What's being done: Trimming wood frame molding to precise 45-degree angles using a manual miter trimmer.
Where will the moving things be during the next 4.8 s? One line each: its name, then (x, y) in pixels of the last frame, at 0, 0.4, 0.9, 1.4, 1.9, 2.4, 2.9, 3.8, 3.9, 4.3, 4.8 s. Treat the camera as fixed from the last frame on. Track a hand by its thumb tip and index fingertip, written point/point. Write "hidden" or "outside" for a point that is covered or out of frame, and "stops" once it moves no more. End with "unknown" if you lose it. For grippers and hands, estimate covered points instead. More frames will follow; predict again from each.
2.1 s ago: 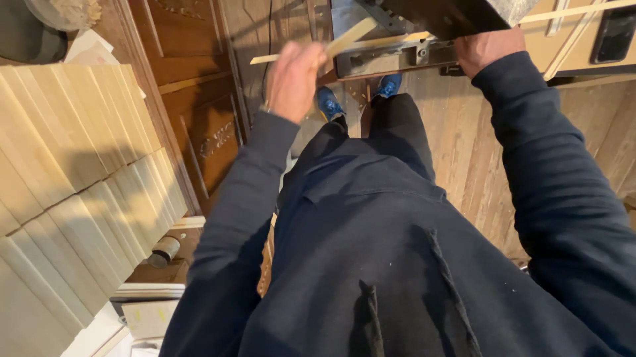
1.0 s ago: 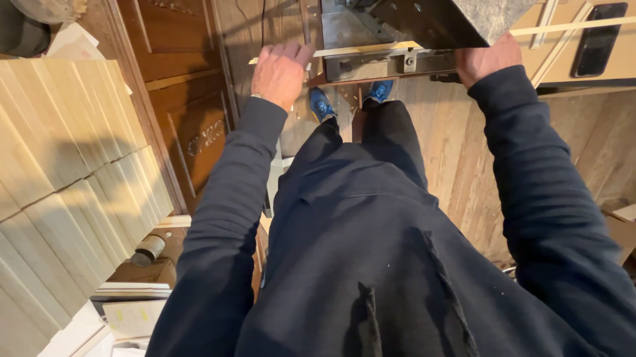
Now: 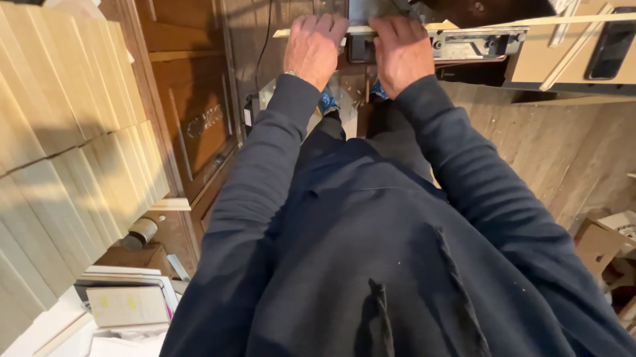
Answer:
long pale wood molding strip: (462, 30) (454, 31) (434, 40) (425, 34) (421, 34) (422, 32) (425, 29) (398, 31) (397, 31) (386, 36) (383, 41)
left hand: (335, 39)/(342, 23) (290, 39)/(294, 28) (266, 50)/(264, 33) (269, 45)/(265, 34) (265, 45)/(262, 35) (264, 41)/(261, 30) (297, 11)/(291, 11) (307, 33)/(305, 29) (309, 34)/(307, 29) (320, 33)/(318, 32) (326, 37)/(317, 31)
right hand: (380, 42)/(376, 19) (380, 39)/(370, 30) (367, 46)/(360, 39) (364, 43)/(356, 36) (360, 42)/(351, 34) (365, 43)/(351, 32) (366, 43)/(352, 30) (337, 52)/(343, 40) (339, 53)/(345, 42) (353, 53)/(357, 38) (358, 51)/(364, 32)

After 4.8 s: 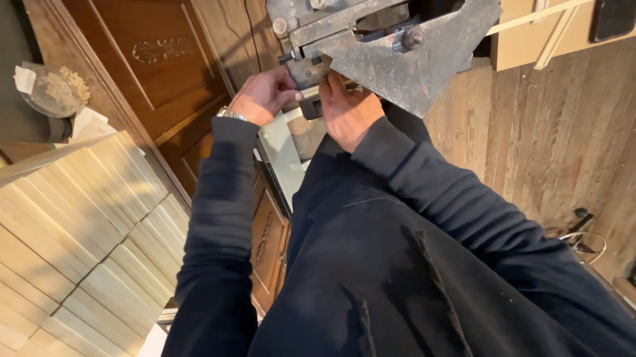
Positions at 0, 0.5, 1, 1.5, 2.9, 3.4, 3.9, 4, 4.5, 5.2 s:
long pale wood molding strip: (353, 85) (352, 82) (355, 83) (353, 85) (510, 33) (513, 30) (512, 30) (511, 31) (509, 36) (354, 83)
left hand: (298, 97)/(290, 92) (305, 85)/(307, 73) (309, 79)/(316, 73) (312, 91)/(321, 77) (318, 88)/(338, 78) (317, 88)/(336, 77) (316, 90)/(337, 77) (316, 90)/(337, 78) (313, 91)/(335, 79) (307, 90)/(324, 83)
right hand: (329, 105)/(330, 86) (329, 108)/(325, 88) (326, 106)/(325, 92) (326, 109)/(325, 92) (487, 35)/(487, 48) (485, 35)/(484, 32) (481, 38)/(480, 33) (481, 38)/(479, 32) (413, 113)/(421, 100) (337, 118)/(343, 76)

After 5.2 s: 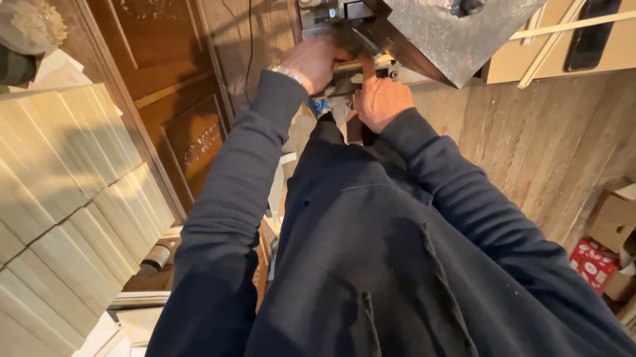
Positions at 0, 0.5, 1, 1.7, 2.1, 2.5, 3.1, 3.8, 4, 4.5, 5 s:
long pale wood molding strip: (380, 60) (382, 56) (382, 59) (375, 60) (376, 62) (388, 60) (433, 43) (437, 44) (435, 43) (500, 42) (532, 37)
left hand: (331, 60)/(348, 57) (200, 39)/(191, 75) (335, 66)/(336, 52) (354, 64)/(353, 55) (353, 63)/(353, 60) (352, 59)/(351, 61) (364, 39)/(358, 38) (365, 45)/(364, 40) (364, 43)/(359, 41) (362, 57)/(365, 53) (373, 68)/(370, 58)
right hand: (357, 94)/(371, 51) (363, 92)/(371, 49) (363, 93)/(372, 48) (376, 98)/(389, 65) (449, 92)/(439, 103) (378, 126)/(384, 129) (367, 146)/(375, 145) (366, 146)/(373, 144) (370, 141)/(377, 142) (521, 59)/(504, 73) (516, 40)/(501, 57)

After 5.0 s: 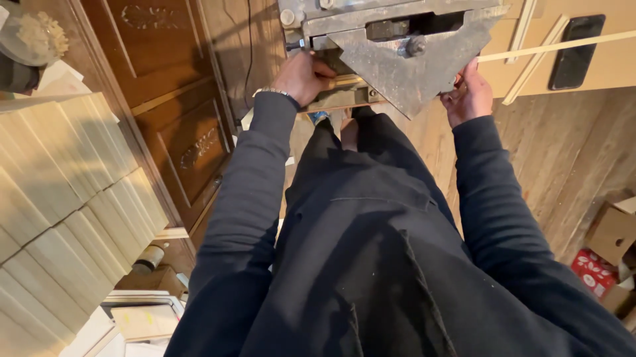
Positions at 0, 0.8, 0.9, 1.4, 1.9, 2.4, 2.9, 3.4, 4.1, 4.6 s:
long pale wood molding strip: (487, 59) (483, 60) (483, 59) (482, 63) (483, 62) (510, 53) (502, 55) (493, 55) (480, 56) (478, 57)
left hand: (332, 83)/(329, 74) (336, 83)/(334, 74) (337, 82)/(335, 74) (338, 83)/(331, 75) (337, 85)/(331, 69) (336, 84)/(330, 59) (334, 79)/(328, 62) (335, 79)/(326, 67) (334, 78)/(328, 63) (331, 79)/(329, 70)
right hand: (477, 59)/(463, 76) (470, 55)/(460, 63) (472, 53)/(460, 60) (469, 57)/(462, 74) (487, 95)/(490, 84) (466, 67)/(461, 62) (437, 62)/(436, 49) (423, 72)/(422, 54) (404, 77)/(408, 58) (403, 76)/(404, 58)

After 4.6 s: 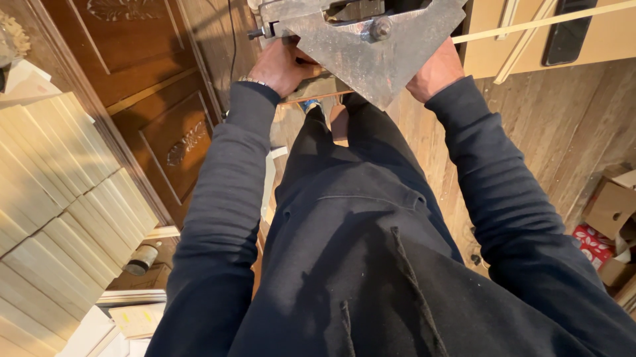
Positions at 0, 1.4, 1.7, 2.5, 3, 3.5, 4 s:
long pale wood molding strip: (467, 38) (337, 65) (334, 67) (333, 68) (463, 35) (466, 35) (472, 40)
right hand: (390, 63)/(390, 44) (401, 66)/(404, 49) (400, 68)/(404, 50) (402, 59)/(395, 45) (404, 61)/(397, 42) (404, 66)/(398, 43) (398, 64)/(397, 45)

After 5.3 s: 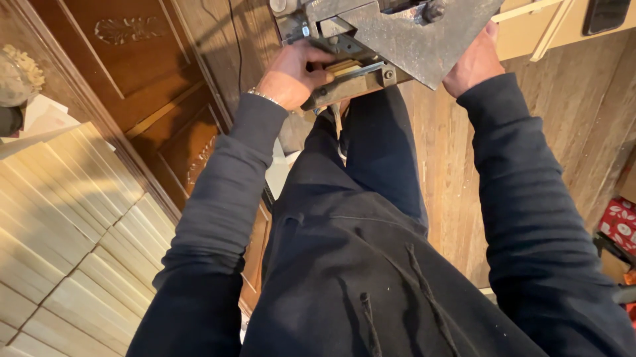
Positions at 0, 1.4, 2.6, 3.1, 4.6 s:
long pale wood molding strip: (507, 15) (505, 14) (501, 19) (501, 20) (611, 9)
left hand: (330, 78)/(332, 57) (344, 67)/(340, 56) (348, 67)/(341, 59) (348, 67)/(343, 57) (288, 116)/(306, 98)
right hand: (430, 57)/(430, 33) (436, 53)/(429, 27) (435, 54)/(429, 33) (427, 54)/(420, 34) (446, 41)/(448, 29)

